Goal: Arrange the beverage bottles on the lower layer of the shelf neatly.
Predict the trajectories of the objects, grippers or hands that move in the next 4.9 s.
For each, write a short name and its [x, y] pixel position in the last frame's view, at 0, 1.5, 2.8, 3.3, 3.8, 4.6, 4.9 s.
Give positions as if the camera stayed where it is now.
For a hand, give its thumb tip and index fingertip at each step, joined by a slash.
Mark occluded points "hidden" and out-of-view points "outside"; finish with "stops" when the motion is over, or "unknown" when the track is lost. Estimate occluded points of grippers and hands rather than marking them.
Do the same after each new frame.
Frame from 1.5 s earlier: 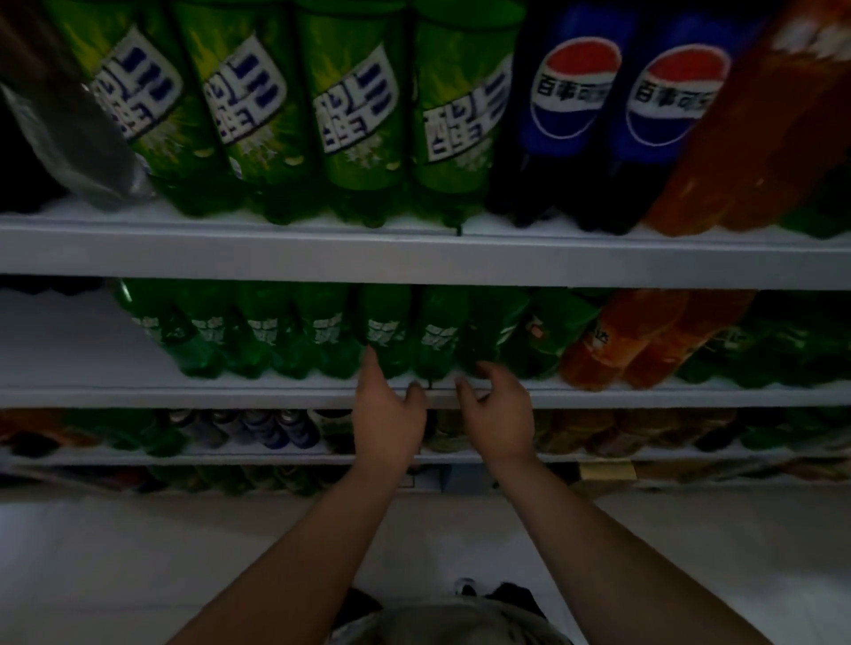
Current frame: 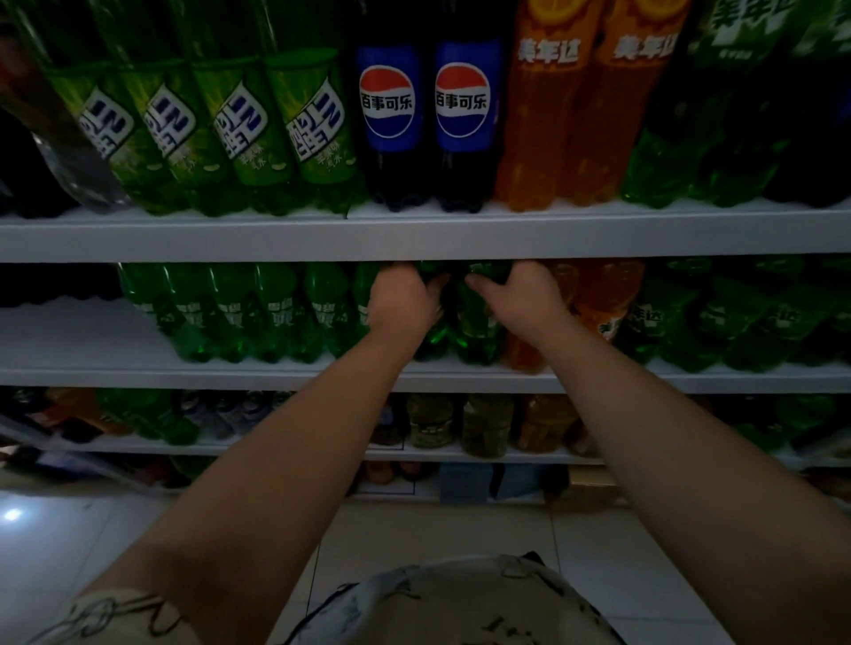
orange Mirinda bottle: [535, 332] [535, 332] [535, 332] [550, 297] [541, 314] [543, 309] [546, 307]
left hand: [448, 271]/[421, 281] [414, 301]/[407, 259] [458, 362]/[445, 319] [487, 366]/[459, 315] [502, 378]/[466, 332] [517, 352]/[515, 323] [560, 329]/[519, 282]
right hand: [468, 272]/[484, 273] [462, 280]/[479, 268] [459, 286]/[477, 280] [518, 315]/[522, 276] [542, 350]/[555, 341] [527, 337]/[554, 324] [583, 342]/[614, 322]

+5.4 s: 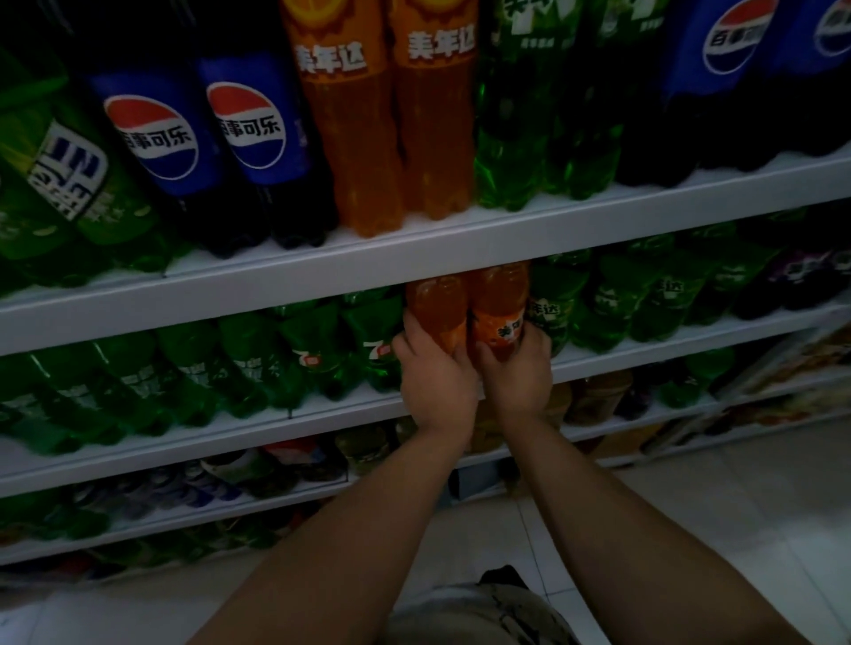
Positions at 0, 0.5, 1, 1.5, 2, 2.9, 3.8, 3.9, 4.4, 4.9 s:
left hand: [458, 337]/[404, 309] [447, 343]/[409, 314] [455, 345]/[413, 322] [454, 346]/[415, 317] [456, 343]/[409, 307] [422, 360]/[393, 324] [266, 357]/[264, 318] [267, 364]/[273, 332] [318, 386]/[313, 341] [347, 395]/[349, 383]
right hand: [479, 340]/[517, 320] [474, 337]/[524, 305] [473, 332]/[523, 301] [479, 338]/[524, 300] [469, 335]/[519, 297] [479, 355]/[513, 320] [340, 401]/[349, 357] [316, 406]/[339, 344] [315, 389]/[334, 333] [421, 393]/[424, 377]

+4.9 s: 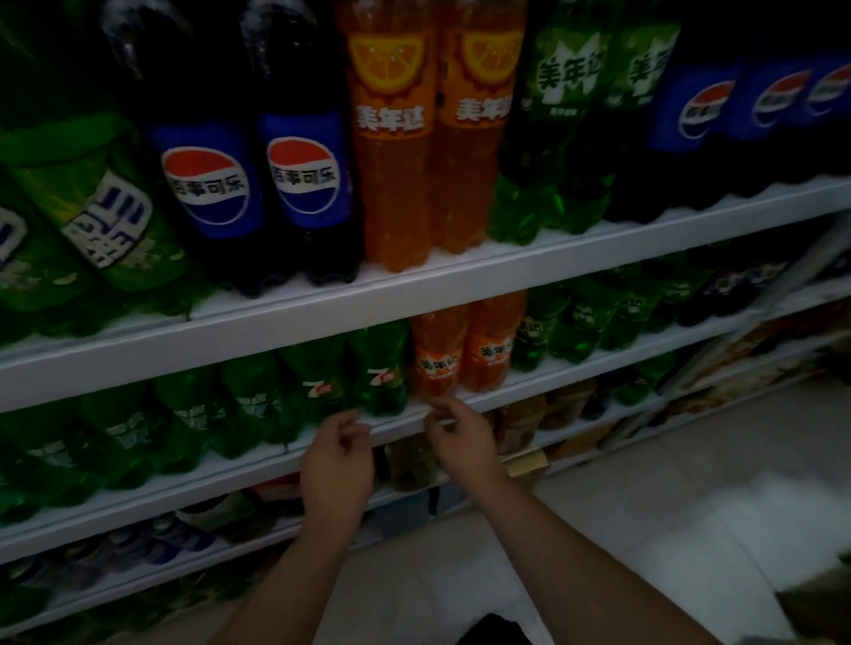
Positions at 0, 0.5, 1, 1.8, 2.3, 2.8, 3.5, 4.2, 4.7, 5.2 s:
left hand: [358, 424]/[358, 412] [568, 365]/[539, 333] [580, 362]/[544, 329] [564, 333]/[527, 321] [570, 330]/[526, 317] [576, 351]/[540, 330] [649, 330]/[634, 303] [640, 313]/[614, 300] stops
right hand: [426, 415]/[426, 399] [596, 343]/[613, 329] [585, 341]/[603, 323] [577, 338]/[603, 319] [619, 331]/[646, 313] [625, 320]/[645, 293] [671, 315]/[681, 295] [657, 314]/[682, 293] [655, 313]/[683, 298] [713, 293]/[742, 282]

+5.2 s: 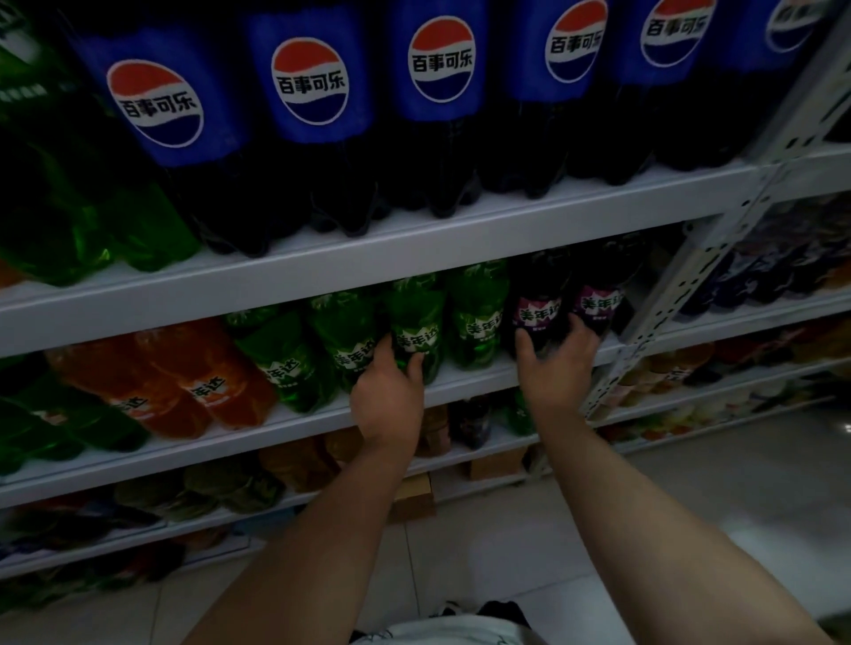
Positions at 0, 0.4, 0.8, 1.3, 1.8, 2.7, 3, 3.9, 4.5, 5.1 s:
black Pepsi bottle: [471, 422] [471, 422] [471, 422] [471, 422] [476, 417] [479, 411] [484, 410] stops
peach juice bottle with pink label: [401, 432] [401, 432] [401, 432] [401, 432] [401, 432] [401, 432] [401, 432] [401, 432] [408, 406] [415, 414]
left hand: [418, 351]/[389, 336] [411, 372]/[390, 350] [423, 430]/[416, 421] [488, 443]/[463, 422] [498, 437]/[461, 418] [497, 435]/[461, 424] [500, 436]/[469, 422] [490, 443]/[465, 428] [450, 432]/[410, 432] [428, 451]/[408, 436]
right hand: [522, 329]/[571, 314] [526, 336]/[561, 317] [544, 441]/[547, 437] [547, 434]/[552, 412] [522, 426]/[531, 399] [515, 434]/[530, 398] [514, 434]/[530, 399] [513, 432]/[534, 397] [532, 431]/[543, 407] [435, 438]/[432, 410]

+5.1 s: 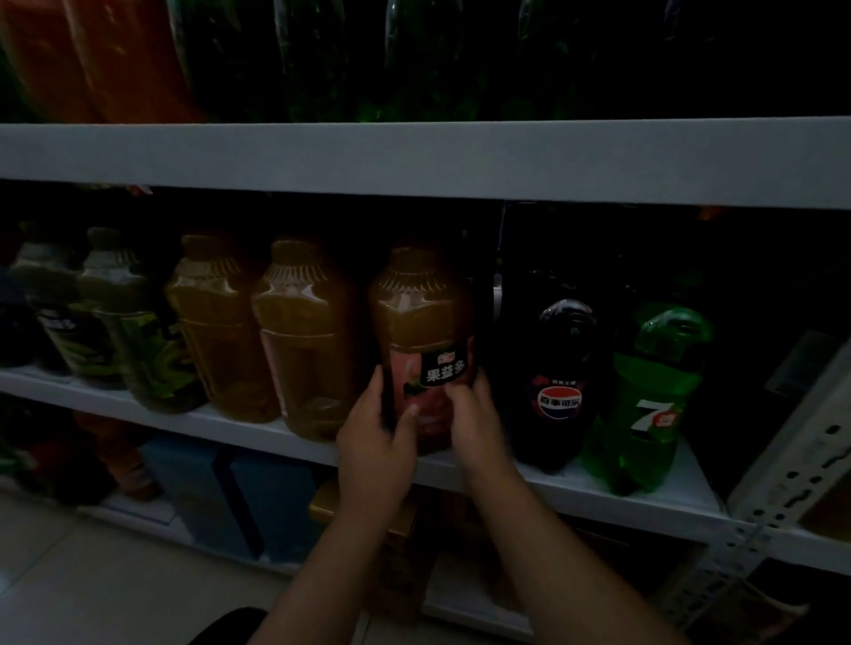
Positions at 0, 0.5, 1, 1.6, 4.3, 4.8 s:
peach juice bottle with pink label: [424, 348] [443, 347] [448, 351] [445, 369] stops
peach juice bottle with pink label: [308, 340] [308, 340] [307, 332] [331, 339] [318, 340] [318, 340]
left hand: [415, 401]/[391, 354] [434, 384]/[419, 340] [350, 367]/[260, 343] [268, 390]/[301, 371] [156, 348]/[171, 331] [172, 348]/[90, 307]
right hand: [436, 378]/[453, 340] [426, 415]/[484, 366] [431, 420]/[491, 377] [308, 401]/[365, 344] [182, 375]/[246, 337] [177, 360]/[263, 324]

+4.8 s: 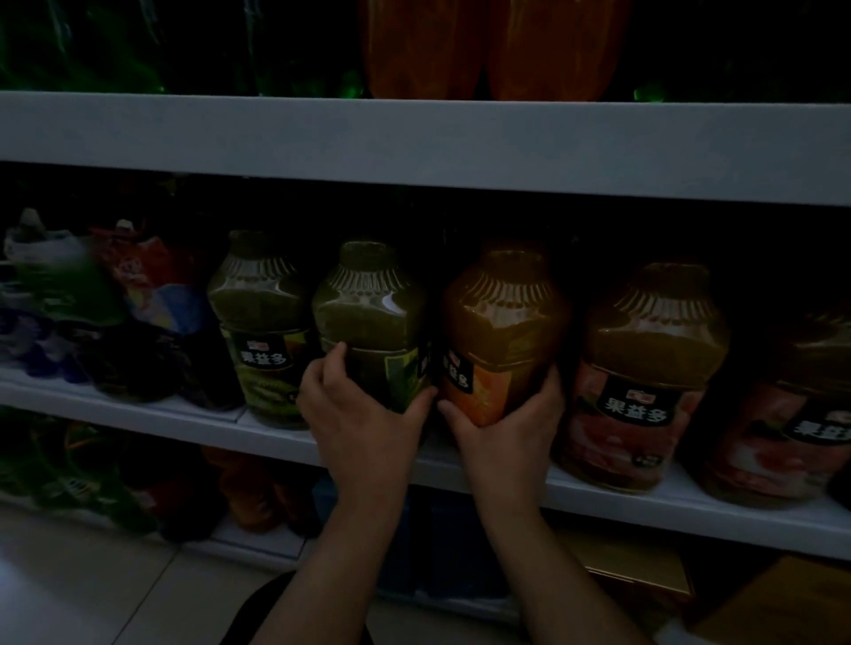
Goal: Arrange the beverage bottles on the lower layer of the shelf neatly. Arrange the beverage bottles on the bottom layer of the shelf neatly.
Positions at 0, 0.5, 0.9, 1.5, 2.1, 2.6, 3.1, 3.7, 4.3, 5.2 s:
orange juice bottle with orange label: [503, 348] [500, 355] [493, 356] [494, 356] [493, 356] [466, 356] [466, 356] hidden hidden hidden
green kiwi juice bottle: [372, 335] [381, 344] [384, 340] [384, 343] [381, 343] [385, 340] [384, 352] [384, 352] hidden hidden
left hand: [431, 389]/[339, 344] [367, 392]/[324, 326] [417, 396]/[340, 337] [431, 411]/[341, 327] [410, 406]/[325, 337] [377, 393]/[321, 342] [122, 381]/[102, 370] [151, 349]/[64, 332] [81, 363]/[53, 349] [88, 459]/[61, 421]
right hand: [437, 405]/[546, 357] [472, 416]/[539, 353] [455, 397]/[526, 344] [435, 405]/[539, 332] [458, 398]/[530, 335] [372, 394]/[389, 351] [164, 354]/[157, 310] [137, 390]/[159, 358] [117, 428]/[97, 410] [85, 463]/[152, 432]

